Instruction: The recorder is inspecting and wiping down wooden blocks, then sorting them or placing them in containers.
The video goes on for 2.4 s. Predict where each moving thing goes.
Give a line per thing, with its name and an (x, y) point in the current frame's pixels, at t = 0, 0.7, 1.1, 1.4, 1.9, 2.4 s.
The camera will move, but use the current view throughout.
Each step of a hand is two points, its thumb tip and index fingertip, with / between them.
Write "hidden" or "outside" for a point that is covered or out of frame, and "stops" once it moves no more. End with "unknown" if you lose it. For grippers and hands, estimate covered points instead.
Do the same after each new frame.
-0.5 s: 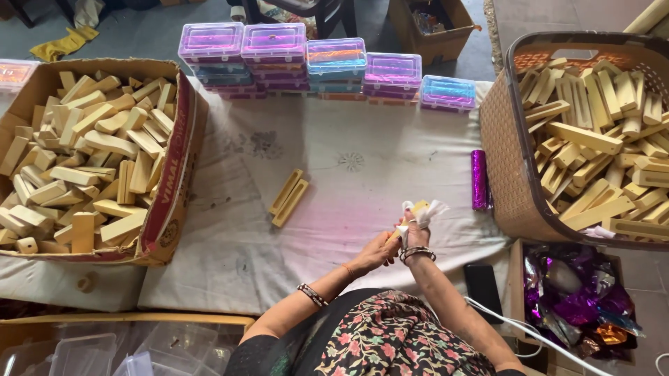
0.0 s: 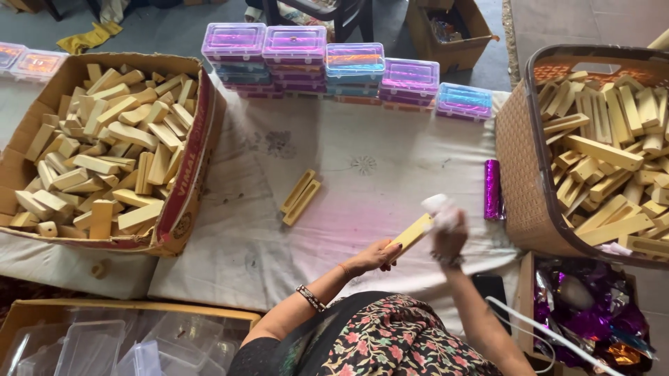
long flat wooden block: (411, 235) (409, 216) (417, 235) (421, 232) (412, 219) (396, 235)
white wiping cloth: (441, 210) (431, 224) (466, 207) (388, 241) (443, 218) (405, 239)
left hand: (402, 244)/(400, 255) (401, 235)/(398, 233) (404, 249)/(400, 247) (397, 250)/(396, 246) (401, 238)/(398, 235) (387, 245)/(399, 222)
right hand: (448, 212)/(445, 213) (429, 217)/(419, 221) (452, 197)/(447, 199) (399, 233)/(401, 230) (446, 210)/(431, 215) (392, 253)/(403, 237)

